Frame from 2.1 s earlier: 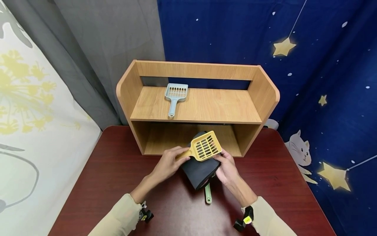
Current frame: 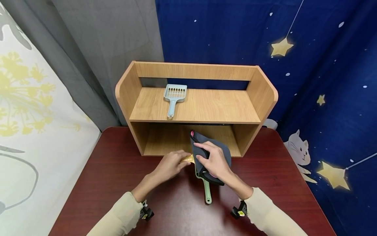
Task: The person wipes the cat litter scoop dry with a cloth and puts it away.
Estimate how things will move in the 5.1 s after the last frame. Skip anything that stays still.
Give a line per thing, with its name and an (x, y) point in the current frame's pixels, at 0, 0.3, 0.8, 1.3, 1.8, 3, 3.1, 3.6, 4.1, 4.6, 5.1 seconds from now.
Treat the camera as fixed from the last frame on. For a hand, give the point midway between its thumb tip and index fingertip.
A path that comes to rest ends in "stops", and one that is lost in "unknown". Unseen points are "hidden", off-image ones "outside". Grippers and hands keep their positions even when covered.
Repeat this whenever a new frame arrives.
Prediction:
yellow litter scoop: (191, 159) (194, 158) (193, 159) (195, 159) (195, 158) (195, 148) (196, 148) (195, 148) (196, 145) (196, 147) (192, 142)
dark grey and pink cloth: (212, 157) (213, 157) (211, 158) (214, 158) (218, 156) (208, 162) (207, 162) (215, 156) (202, 163) (215, 156) (223, 154)
left hand: (187, 160) (186, 160) (186, 160) (185, 160) (181, 160) (185, 153) (186, 153) (182, 153) (186, 152) (183, 153) (179, 150)
right hand: (192, 151) (198, 149) (193, 151) (201, 150) (213, 144) (198, 157) (196, 158) (215, 147) (196, 155) (215, 146) (224, 143)

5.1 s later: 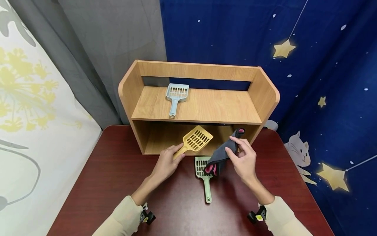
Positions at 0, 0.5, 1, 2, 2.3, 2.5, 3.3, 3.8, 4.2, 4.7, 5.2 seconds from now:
yellow litter scoop: (194, 142) (189, 139) (183, 135) stops
dark grey and pink cloth: (224, 153) (230, 152) (238, 151) (239, 152) (238, 152) (238, 152) (238, 152) (244, 152) (246, 153) (244, 154) (244, 156)
left hand: (181, 149) (178, 146) (174, 142) (179, 140) (181, 140) (181, 140) (185, 147) (193, 166) (196, 174) (203, 174) (201, 175)
right hand: (225, 143) (232, 142) (241, 141) (242, 143) (241, 143) (242, 143) (240, 144) (245, 146) (249, 147) (247, 148) (247, 149)

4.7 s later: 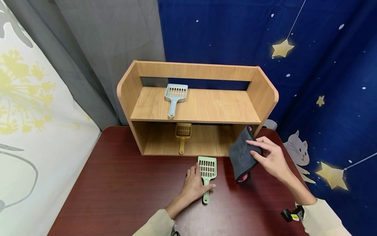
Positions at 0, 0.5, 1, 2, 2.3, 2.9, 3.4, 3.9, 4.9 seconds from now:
green litter scoop: (207, 174) (208, 173) (208, 171) (205, 168) (206, 166) (206, 166) (202, 166) (205, 164) (204, 163)
dark grey and pink cloth: (243, 154) (244, 156) (243, 156) (242, 156) (238, 155) (226, 159) (220, 162) (222, 161) (223, 161)
left hand: (202, 175) (200, 176) (197, 174) (194, 171) (194, 169) (196, 168) stops
right hand: (246, 148) (246, 149) (245, 150) (246, 150) (240, 150) (217, 154) (204, 158) (211, 156) (213, 156)

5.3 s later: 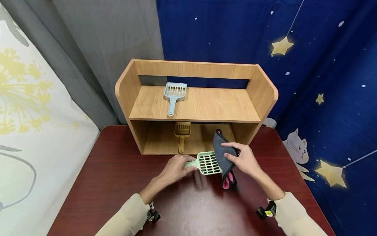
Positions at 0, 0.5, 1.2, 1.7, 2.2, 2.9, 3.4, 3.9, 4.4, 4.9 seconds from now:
green litter scoop: (204, 163) (204, 165) (209, 169) (200, 167) (206, 168) (202, 164) (200, 158) (203, 152) stops
dark grey and pink cloth: (224, 157) (226, 151) (203, 149) (215, 150) (202, 148) (219, 150) (224, 148) (210, 165) (213, 164) (215, 164)
left hand: (193, 165) (191, 167) (196, 169) (187, 168) (193, 169) (189, 166) (187, 161) (191, 157) stops
right hand: (220, 151) (226, 146) (205, 149) (215, 149) (203, 148) (220, 146) (225, 142) (215, 149) (217, 148) (219, 147)

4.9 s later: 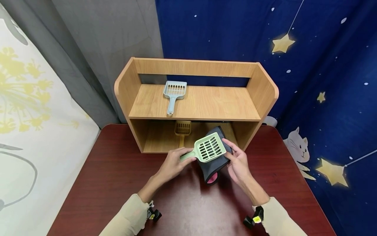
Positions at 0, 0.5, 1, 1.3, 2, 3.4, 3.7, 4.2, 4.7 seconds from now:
green litter scoop: (204, 149) (204, 149) (201, 153) (199, 153) (196, 148) (200, 146) (200, 143) (203, 145) (205, 144)
dark grey and pink cloth: (214, 163) (207, 166) (226, 147) (226, 148) (221, 155) (215, 157) (206, 163) (217, 158) (228, 155)
left hand: (192, 156) (192, 156) (189, 158) (186, 157) (183, 152) (189, 152) (193, 149) stops
right hand: (219, 146) (215, 149) (228, 140) (228, 141) (224, 151) (213, 152) (202, 158) (217, 150) (230, 147)

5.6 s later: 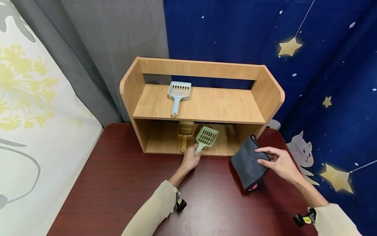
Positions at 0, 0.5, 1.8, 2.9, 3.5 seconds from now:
dark grey and pink cloth: (250, 163) (260, 166) (258, 165) (237, 174) (233, 175)
left hand: (199, 149) (200, 147) (207, 146) (202, 144) (189, 145)
right hand: (255, 157) (265, 160) (257, 163) (218, 177) (211, 185)

